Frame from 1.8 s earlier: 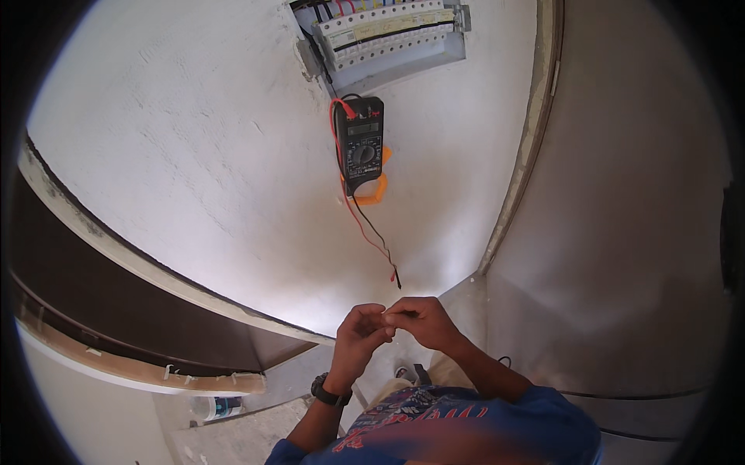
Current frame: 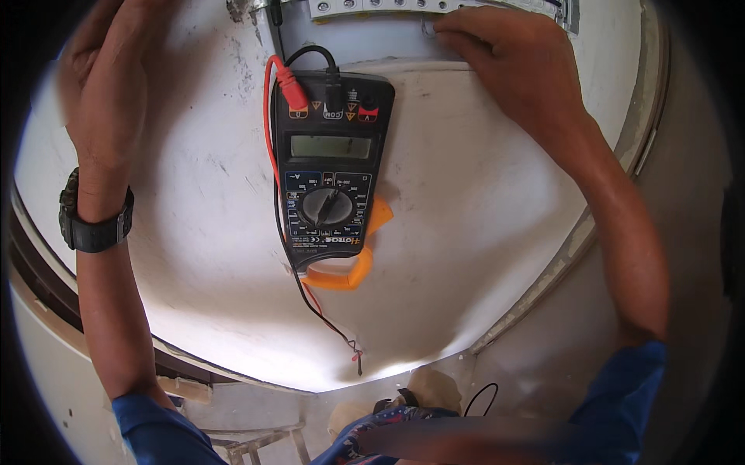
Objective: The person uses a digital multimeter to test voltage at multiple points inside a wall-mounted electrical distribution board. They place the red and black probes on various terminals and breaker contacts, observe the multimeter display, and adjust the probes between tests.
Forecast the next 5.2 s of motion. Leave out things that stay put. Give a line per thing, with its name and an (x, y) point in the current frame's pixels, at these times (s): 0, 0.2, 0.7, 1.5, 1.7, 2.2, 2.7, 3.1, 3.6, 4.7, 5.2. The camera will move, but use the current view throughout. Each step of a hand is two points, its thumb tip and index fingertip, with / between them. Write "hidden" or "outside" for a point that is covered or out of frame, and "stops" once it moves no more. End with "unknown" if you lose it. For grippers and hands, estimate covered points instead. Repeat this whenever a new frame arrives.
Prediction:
right hand: (452, 35)/(456, 39) (445, 27)/(448, 27) (448, 25)/(446, 21) (441, 40)/(438, 34) (439, 44)/(439, 40) (440, 49)/(443, 43) (454, 33)/(449, 30) (447, 41)/(459, 49) (460, 46)/(460, 53) (446, 37)/(460, 38) (439, 72)/(462, 42)

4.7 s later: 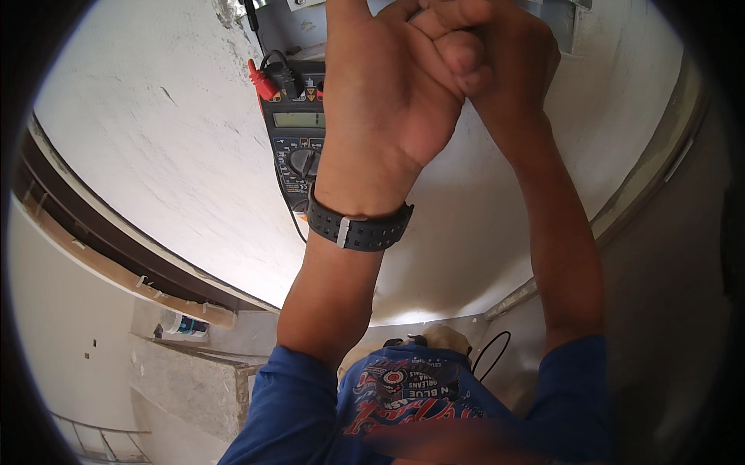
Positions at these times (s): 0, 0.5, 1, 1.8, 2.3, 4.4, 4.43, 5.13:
left hand: outside outside outside (328, 4)/outside (332, 9)/(461, 6) (147, 381)/(96, 290) (136, 382)/(91, 290) (321, 375)/(321, 363)
right hand: (419, 24)/(444, 21) (427, 54)/(450, 24) (439, 55)/(457, 25) (451, 58)/(469, 39) (455, 63)/(469, 42) outside/(438, 389) outside/(432, 351) (359, 305)/(365, 299)

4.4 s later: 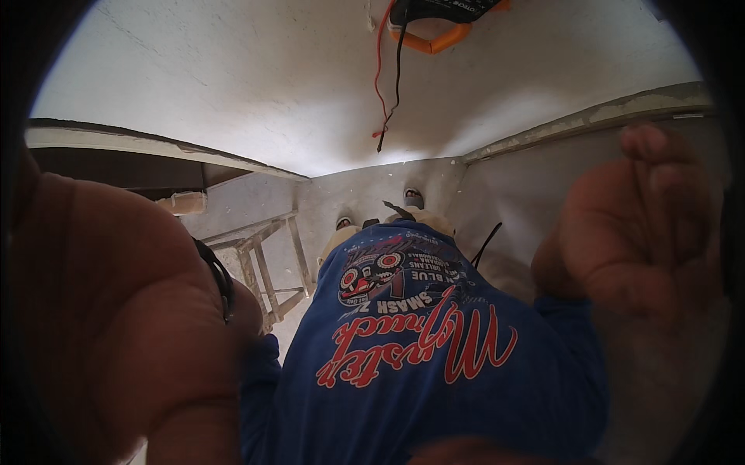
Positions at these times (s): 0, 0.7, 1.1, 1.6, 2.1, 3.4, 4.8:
red test probe: (377, 135) (366, 141) (322, 199) (284, 221) (284, 219) (303, 225) hidden
black test probe: (381, 141) (373, 142) (327, 197) (282, 211) (289, 211) (326, 208) hidden
left hand: (241, 375)/(38, 234) (338, 225)/(333, 212) (330, 235)/(320, 212) (316, 238)/(318, 240) (316, 216)/(321, 207) (340, 245)/(317, 215) unknown
right hand: (660, 266)/(673, 179) (362, 143)/(367, 136) (315, 196)/(323, 197) (271, 226)/(287, 221) (288, 248)/(288, 225) (399, 244)/(373, 245) unknown

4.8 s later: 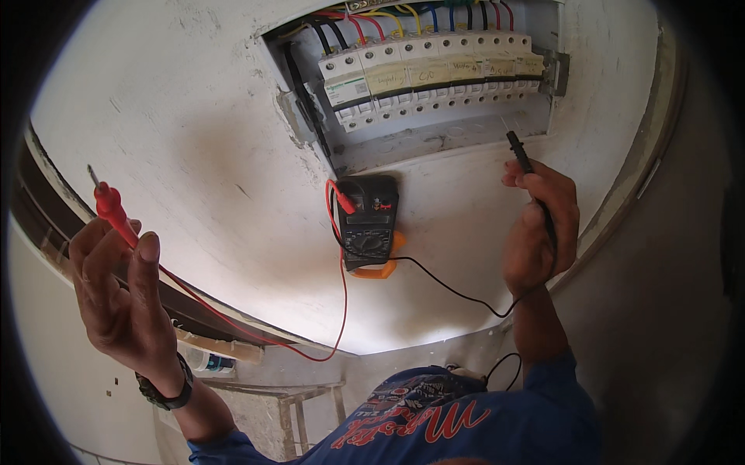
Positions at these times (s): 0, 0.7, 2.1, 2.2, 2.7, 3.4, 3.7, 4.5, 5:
red test probe: (115, 214) (229, 66) (398, 41) (370, 73) (478, 71) (423, 78) (377, 72) (401, 70) (431, 55)
black test probe: (523, 159) (470, 143) (434, 138) (436, 138) (438, 135) (433, 133) (427, 134) (441, 131) (448, 130)
left hand: (149, 247)/(131, 229) (175, 218)/(195, 143) (379, 60)/(392, 28) (401, 62)/(408, 25) (444, 73)/(442, 41) (414, 79)/(433, 42) (393, 81)/(404, 44) (419, 81)/(436, 45) (438, 72)/(445, 46)
right hand: (527, 205)/(536, 177) (466, 181)/(477, 158) (427, 171)/(439, 152) (430, 170)/(440, 151) (431, 168)/(439, 148) (423, 168)/(435, 149) (416, 169)/(431, 151) (425, 164)/(442, 146) (434, 161)/(449, 146)

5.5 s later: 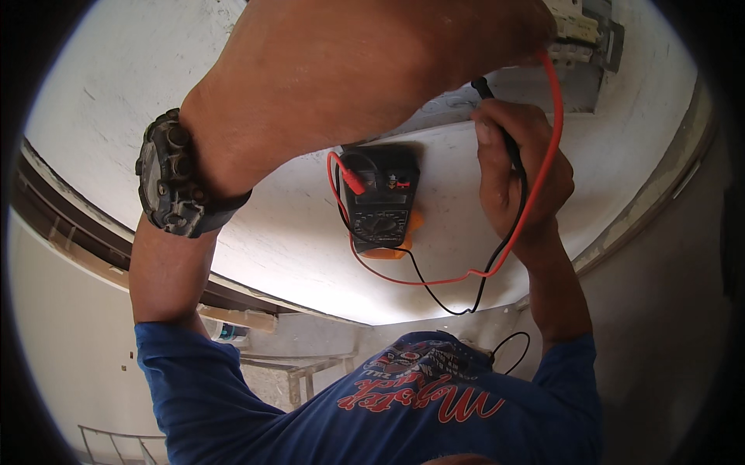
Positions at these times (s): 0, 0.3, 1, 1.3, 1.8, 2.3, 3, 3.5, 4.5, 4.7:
red test probe: (544, 56) (538, 53) outside outside outside (461, 36) (512, 46) (435, 3) outside outside
black test probe: (485, 95) (482, 91) (485, 87) (485, 93) (465, 97) (472, 93) (478, 91) (463, 90) (439, 92) (441, 91)
left hand: (527, 46)/(525, 35) (523, 41)/(517, 29) (404, 59)/(434, 9) (411, 49)/(440, 3) (422, 40)/(455, 0) (451, 35)/(461, 11) (463, 48)/(475, 23) (418, 55)/(453, 17) (385, 63)/(420, 3) (380, 55)/(414, 1)
right hand: (477, 125)/(484, 107) (467, 125)/(481, 104) (464, 123)/(488, 105) (464, 135)/(492, 114) (448, 139)/(472, 117) (456, 129)/(470, 114) (469, 127)/(479, 110) (448, 131)/(467, 115) (425, 141)/(445, 115) (426, 140)/(444, 118)

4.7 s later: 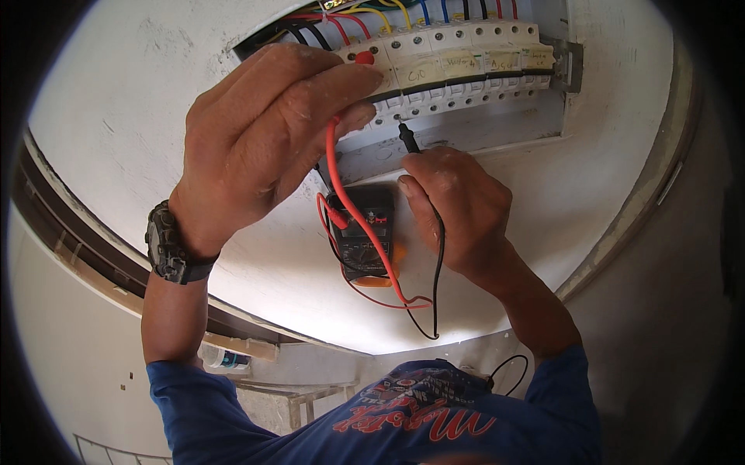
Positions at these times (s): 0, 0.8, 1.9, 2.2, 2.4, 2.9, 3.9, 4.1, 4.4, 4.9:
red test probe: (362, 63) (378, 89) (326, 319) (320, 324) (317, 328) (232, 322) (240, 323) (242, 331) stops
black test probe: (410, 141) (410, 142) (346, 304) (341, 313) (340, 324) (245, 316) (249, 320) (248, 327) stops
left hand: (348, 120)/(370, 74) (364, 122)/(377, 96) (377, 377)/(337, 353) (375, 379)/(335, 365) (374, 372)/(334, 368) (272, 352)/(250, 347) (267, 349)/(249, 344) (265, 353)/(250, 346) (256, 352)/(245, 344) (256, 349)/(246, 342)
right hand: (400, 185)/(412, 166) (398, 176)/(410, 163) (355, 342)/(347, 322) (343, 357)/(331, 334) (344, 361)/(329, 341) (453, 196)/(449, 175) (464, 126)/(458, 122) (451, 118)/(446, 112) (434, 102)/(431, 95) (432, 101)/(431, 93)

